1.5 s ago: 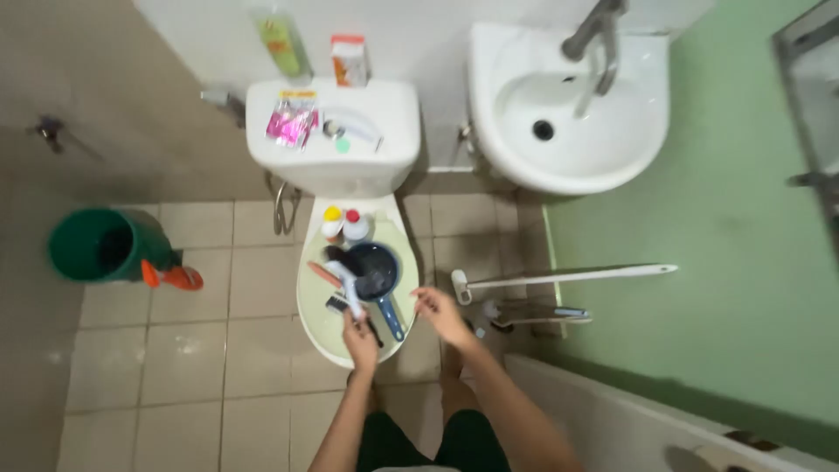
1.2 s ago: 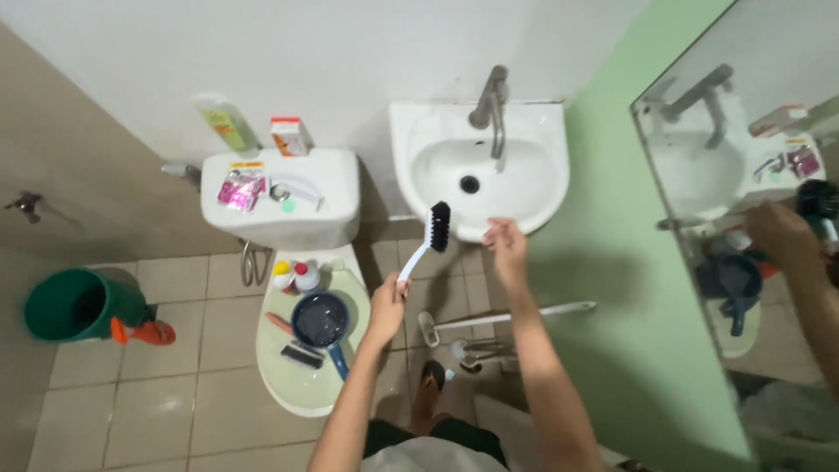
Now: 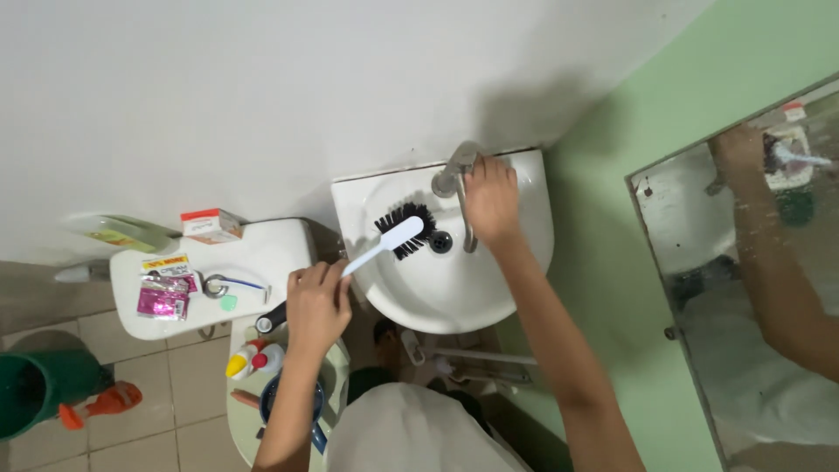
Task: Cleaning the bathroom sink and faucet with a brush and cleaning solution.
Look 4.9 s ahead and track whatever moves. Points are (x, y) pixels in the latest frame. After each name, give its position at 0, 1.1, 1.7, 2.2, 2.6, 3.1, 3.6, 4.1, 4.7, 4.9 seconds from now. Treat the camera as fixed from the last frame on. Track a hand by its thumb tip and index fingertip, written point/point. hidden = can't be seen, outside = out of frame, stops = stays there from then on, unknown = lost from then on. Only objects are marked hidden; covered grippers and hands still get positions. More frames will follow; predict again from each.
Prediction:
white scrub brush with black bristles and grip: (353, 266) (356, 277) (394, 254) (393, 255) (397, 259) (403, 264) (400, 262) (422, 266) (467, 253) (466, 246)
left hand: (344, 280)/(345, 263) (346, 286)/(349, 272) (397, 256)/(393, 255) (398, 257)/(394, 259) (401, 264)/(401, 255) (407, 267)/(410, 260) (402, 269)/(406, 257) (429, 271)/(427, 260) (478, 258)/(468, 257) (472, 251)/(467, 249)
right hand: (467, 177)/(479, 156) (460, 250)/(463, 255) (462, 247)/(467, 241) (464, 248)/(472, 247) (545, 302)/(544, 302) (446, 243)/(440, 237) (546, 285)/(545, 284) (458, 249)/(449, 248) (446, 290)/(446, 276) (451, 279)/(458, 267)

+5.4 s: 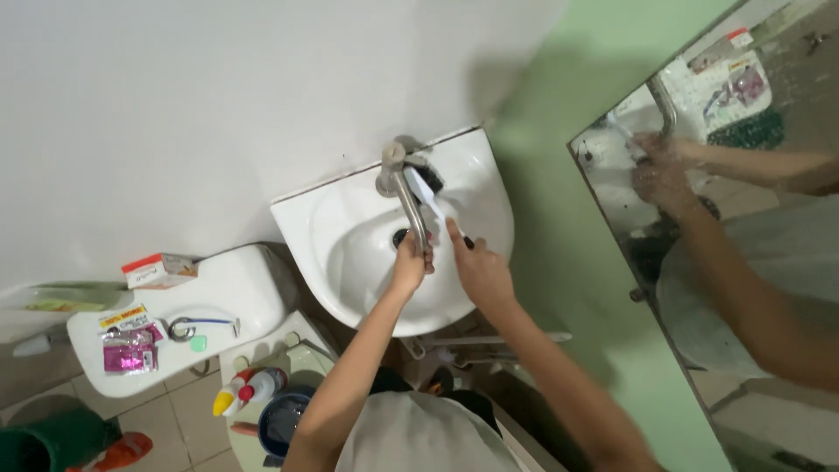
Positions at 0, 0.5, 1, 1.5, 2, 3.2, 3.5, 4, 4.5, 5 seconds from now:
white scrub brush with black bristles and grip: (447, 223) (453, 220) (484, 198) (484, 196) (433, 219) (486, 182) (461, 200) (443, 232) (420, 249) (388, 247)
left hand: (425, 238)/(431, 242) (422, 254)/(426, 232) (418, 253)/(420, 239) (412, 237)/(417, 249) (411, 247)/(405, 263) (406, 252)/(412, 258) (416, 265)/(423, 269) (402, 273)/(410, 275) (390, 271)/(398, 273) (371, 232)/(373, 210)
right hand: (471, 245)/(466, 211) (475, 248)/(471, 219) (470, 233)/(465, 196) (461, 244)/(453, 207) (468, 249)/(460, 214) (481, 216)/(486, 182) (464, 245)/(462, 205) (457, 271)/(447, 234) (437, 278)/(414, 249) (407, 286)/(398, 274)

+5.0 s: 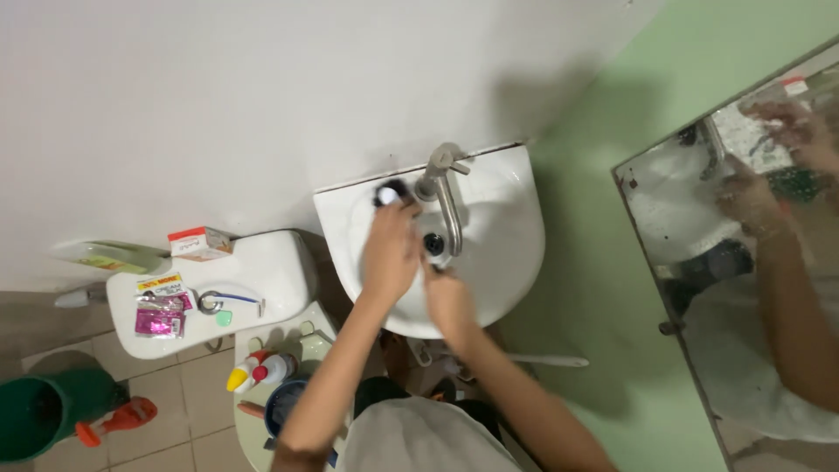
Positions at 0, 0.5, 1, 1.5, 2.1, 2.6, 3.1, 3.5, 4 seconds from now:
white scrub brush with black bristles and grip: (417, 245) (422, 245) (382, 247) (358, 283) (390, 280) (384, 279) (399, 262) (421, 268) (389, 287)
metal faucet lever handle: (447, 159) (433, 162) (408, 179) stops
left hand: (411, 227)/(417, 207) (438, 222)/(457, 188) (357, 298)/(362, 271) (319, 321)/(322, 301) (346, 333)/(350, 315) (362, 320)/(370, 302) (358, 319)/(363, 303) (352, 312)/(357, 299) (351, 305)/(356, 291)
right hand: (431, 286)/(424, 273) (438, 280)/(428, 254) (401, 285)/(388, 247) (391, 313)/(358, 276) (412, 309)/(396, 280) (415, 318)/(389, 284) (422, 296)/(402, 256) (430, 297)/(421, 266) (407, 324)/(393, 288)

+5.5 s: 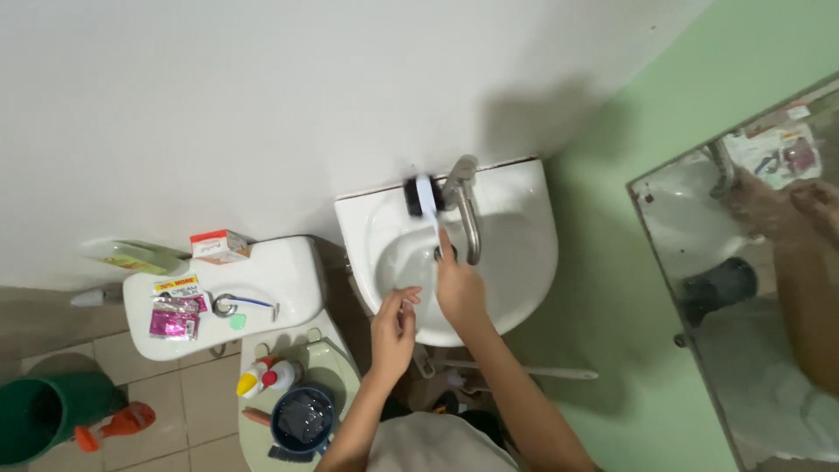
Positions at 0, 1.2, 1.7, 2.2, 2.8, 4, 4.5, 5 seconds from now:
white scrub brush with black bristles and grip: (439, 233) (418, 188) (444, 157) (491, 157) (474, 159) stops
left hand: (409, 306)/(420, 290) (372, 225)/(365, 186) (377, 266)/(384, 248) (392, 258)/(401, 254) (400, 263)/(409, 251) (396, 254)/(407, 248) (396, 253)/(405, 248) (397, 251)/(407, 241)
right hand: (438, 266)/(446, 230) (405, 166)/(404, 163) (434, 133)/(453, 150) (576, 100)/(550, 120) (535, 126)/(524, 148) (516, 125)/(521, 150) (516, 146)/(523, 154) (502, 143)/(510, 167)

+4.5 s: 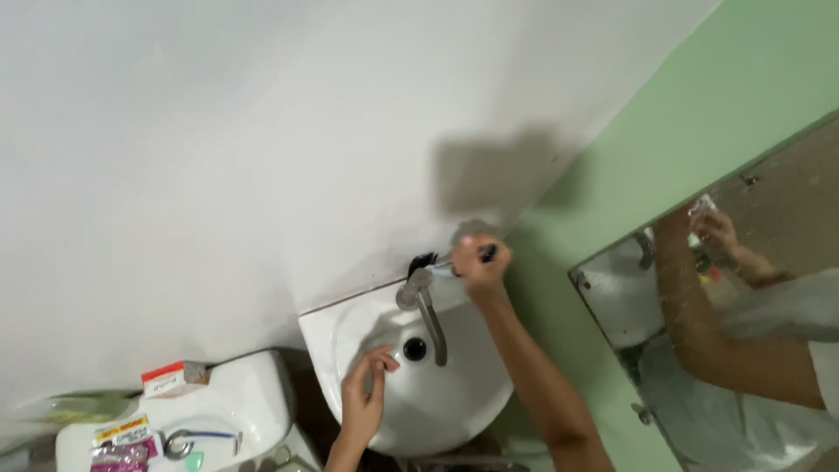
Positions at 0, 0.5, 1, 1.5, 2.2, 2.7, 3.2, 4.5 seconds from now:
white scrub brush with black bristles and grip: (448, 267) (446, 267) (401, 271) (410, 277) (393, 284) (397, 270) (428, 272) (394, 289)
left hand: (380, 358)/(388, 351) (381, 357)/(390, 344) (360, 366)/(371, 364) (352, 365)/(362, 349) (352, 361)/(363, 348) (351, 358)/(363, 349) (357, 359)/(370, 347) (336, 365)/(347, 352)
right hand: (478, 245)/(485, 252) (466, 246)/(476, 266) (399, 266)/(399, 263) (419, 273)/(418, 271) (399, 290)/(402, 273) (404, 261)/(414, 272) (460, 301)/(443, 283) (380, 288)/(389, 285)

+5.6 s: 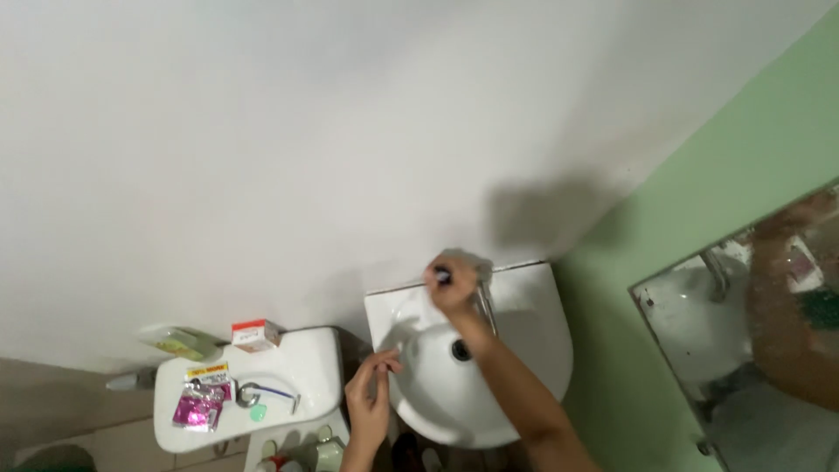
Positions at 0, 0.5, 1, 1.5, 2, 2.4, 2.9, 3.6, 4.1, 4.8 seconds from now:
white scrub brush with black bristles and grip: (442, 275) (418, 338) (423, 334) (421, 431) (496, 416) (511, 371) (506, 368) (485, 348) (522, 363) (486, 346)
left hand: (381, 365)/(391, 356) (388, 371)/(412, 372) (421, 367)/(409, 333) (416, 448)/(399, 437) (489, 450)/(474, 426) (524, 447)/(507, 396) (442, 376)/(437, 346) (430, 357)/(429, 325) (416, 360)/(419, 330) (436, 364)/(442, 335)
right hand: (441, 275)/(442, 276) (407, 414)/(412, 401) (504, 425)/(510, 399) (513, 430)/(515, 407) (520, 443)/(514, 444) (520, 403)/(520, 381) (526, 391)/(505, 361) (503, 360)/(492, 348) (547, 379)/(520, 352) (511, 374)/(510, 375)

